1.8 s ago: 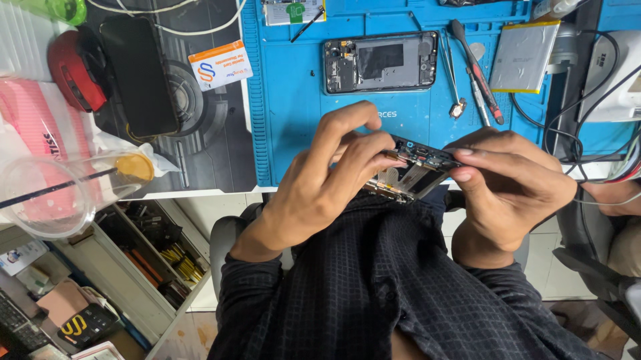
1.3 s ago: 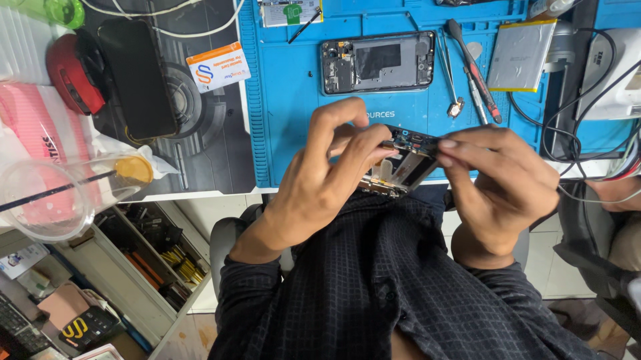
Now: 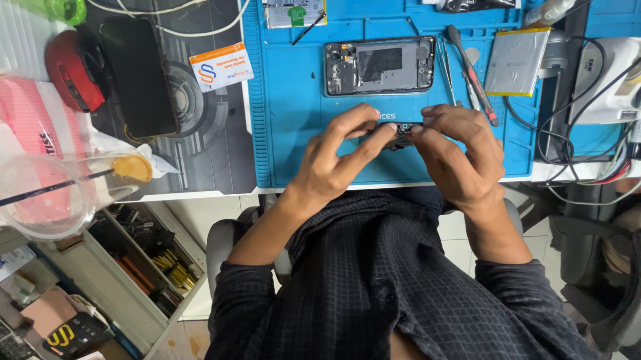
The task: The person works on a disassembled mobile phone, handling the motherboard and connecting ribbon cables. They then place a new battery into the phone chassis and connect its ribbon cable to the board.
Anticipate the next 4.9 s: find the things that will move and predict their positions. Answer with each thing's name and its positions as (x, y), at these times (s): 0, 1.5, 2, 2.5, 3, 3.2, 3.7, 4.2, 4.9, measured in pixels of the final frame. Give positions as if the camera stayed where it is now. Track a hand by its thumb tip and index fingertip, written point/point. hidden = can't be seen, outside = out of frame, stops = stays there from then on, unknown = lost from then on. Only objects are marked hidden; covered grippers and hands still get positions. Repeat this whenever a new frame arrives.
left hand: (382, 137)/(392, 125) (404, 141)/(404, 128) (405, 122)/(395, 109) (409, 115)/(397, 103) (400, 121)/(393, 95) (397, 116)/(398, 103) (398, 114)/(394, 103) stops
right hand: (410, 128)/(420, 128) (419, 136)/(430, 133) (425, 121)/(430, 113) (428, 109)/(433, 106) (427, 111)/(432, 106) (423, 112)/(432, 105) (424, 111)/(434, 106) (416, 123)/(435, 108) (416, 123)/(431, 112)

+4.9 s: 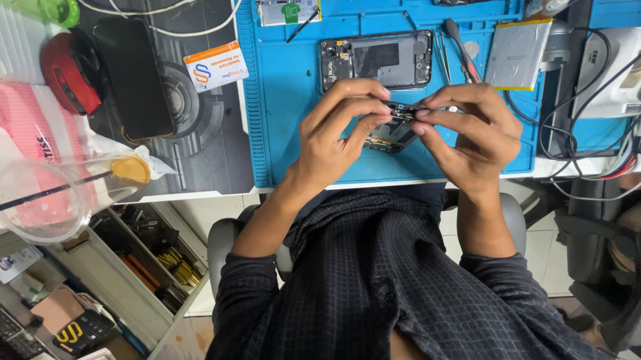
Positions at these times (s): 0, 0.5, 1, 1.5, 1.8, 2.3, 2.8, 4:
open phone chassis with circuit boards: (395, 126) (394, 127) (395, 121) (396, 117) (397, 115) (391, 110) (389, 119) (383, 152)
left hand: (391, 116)/(385, 106) (391, 112)/(385, 104) (388, 105)/(385, 73) (384, 97)/(382, 84) (385, 96)/(382, 83) (378, 83)/(374, 72) (384, 98)/(389, 68) (384, 102)/(399, 92)
right hand: (411, 121)/(426, 110) (417, 112)/(434, 106) (425, 103)/(438, 95) (435, 97)/(441, 88) (437, 89)/(447, 83) (427, 90)/(434, 68) (426, 98)/(433, 78) (422, 111)/(413, 90)

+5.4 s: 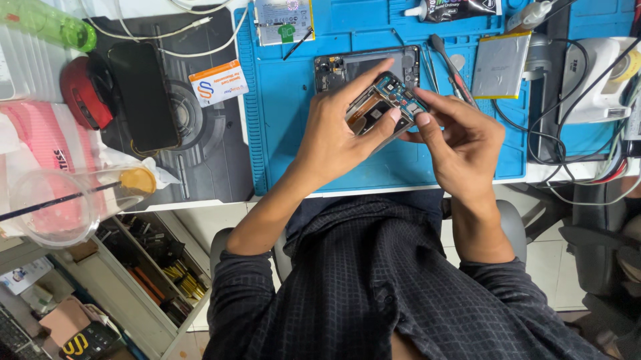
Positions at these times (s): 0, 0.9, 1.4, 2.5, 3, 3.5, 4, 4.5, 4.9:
open phone chassis with circuit boards: (373, 114) (373, 114) (376, 116) (370, 123) (368, 131) (369, 126) (368, 132) (367, 139) (371, 138)
left hand: (399, 115)/(394, 58) (399, 108)/(394, 67) (405, 115)/(389, 102) (391, 94)/(390, 90) (395, 101)/(385, 101) (388, 106)/(394, 85) (387, 114)/(397, 85) (381, 111)/(391, 83) (390, 108)/(399, 83)
right hand: (418, 114)/(418, 88) (416, 116)/(418, 92) (414, 114)/(418, 101) (406, 107)/(407, 97) (400, 113)/(404, 110) (405, 116)/(411, 109) (404, 113)/(406, 103) (411, 108)/(402, 100) (408, 115)/(406, 100)

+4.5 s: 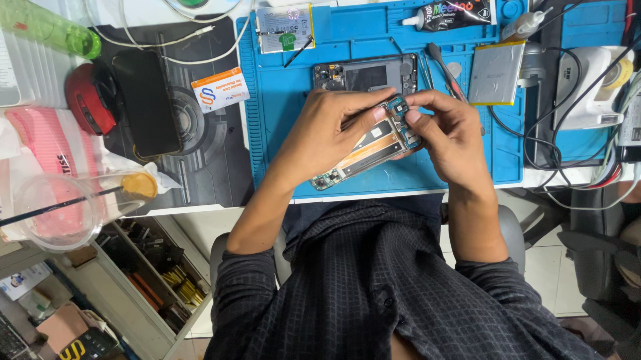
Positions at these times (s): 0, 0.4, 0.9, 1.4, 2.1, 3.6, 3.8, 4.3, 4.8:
open phone chassis with circuit boards: (367, 143) (371, 142) (372, 144) (373, 143) (372, 142) (374, 137) (376, 136) (379, 132) (381, 135)
left hand: (380, 115)/(390, 89) (389, 113)/(397, 89) (394, 118)/(397, 95) (395, 117)/(399, 97) (396, 121)/(401, 99) (398, 124)/(399, 107) (399, 121)/(400, 103) (390, 111)/(383, 99) (396, 115)/(388, 103)
right hand: (409, 112)/(400, 105) (406, 119)/(405, 105) (403, 121)/(405, 108) (404, 123)/(404, 107) (401, 123)/(404, 111) (398, 120)/(403, 114) (401, 118)/(405, 110) (408, 123)/(411, 99) (412, 119)/(414, 100)

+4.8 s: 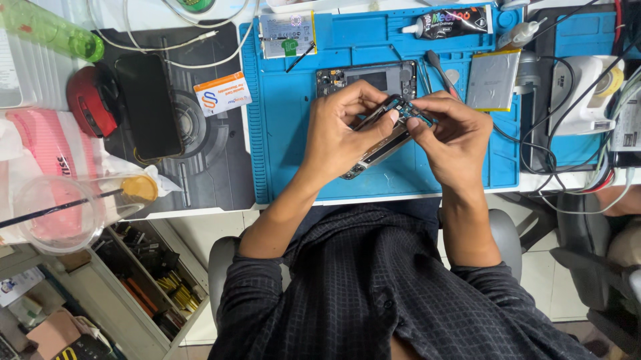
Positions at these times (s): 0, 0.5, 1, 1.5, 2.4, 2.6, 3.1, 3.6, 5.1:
open phone chassis with circuit boards: (382, 136) (381, 133) (384, 132) (386, 139) (392, 135) (391, 137) (391, 141) (400, 148) (400, 154)
left hand: (396, 116)/(389, 104) (393, 110)/(380, 100) (390, 108)/(378, 102) (405, 132)/(401, 108) (405, 142)/(408, 119) (404, 142)/(407, 123) (403, 143)/(405, 129) (405, 154)/(413, 141) (411, 160)/(412, 142)
right hand: (411, 121)/(414, 103) (414, 119)/(416, 90) (410, 123)/(415, 92) (412, 129)/(416, 103) (415, 140)/(425, 115) (416, 143)/(428, 115) (409, 145)/(423, 123) (413, 147)/(429, 129) (415, 154)/(428, 140)

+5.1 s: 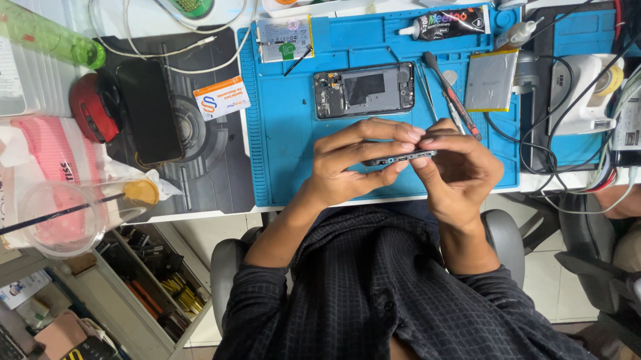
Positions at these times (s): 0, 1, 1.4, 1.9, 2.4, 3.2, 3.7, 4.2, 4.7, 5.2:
open phone chassis with circuit boards: (399, 158) (398, 165) (394, 164) (391, 158) (389, 159) (387, 146) (394, 154) (388, 143) stops
left hand: (409, 164)/(410, 147) (408, 168)/(410, 154) (407, 163)/(404, 153) (408, 158)/(405, 144) (403, 159)/(399, 147) (407, 147)/(404, 129) (407, 144)/(404, 112) (406, 131)/(397, 111) (404, 129)/(393, 112) (403, 126)/(390, 117)
right hand: (413, 158)/(426, 144) (413, 166)/(428, 152) (409, 167)/(424, 151) (411, 159)/(424, 143) (411, 165)/(420, 141) (414, 149)/(426, 124) (422, 133)/(435, 107) (418, 129)/(429, 102) (411, 128)/(424, 100) (411, 126)/(422, 103)

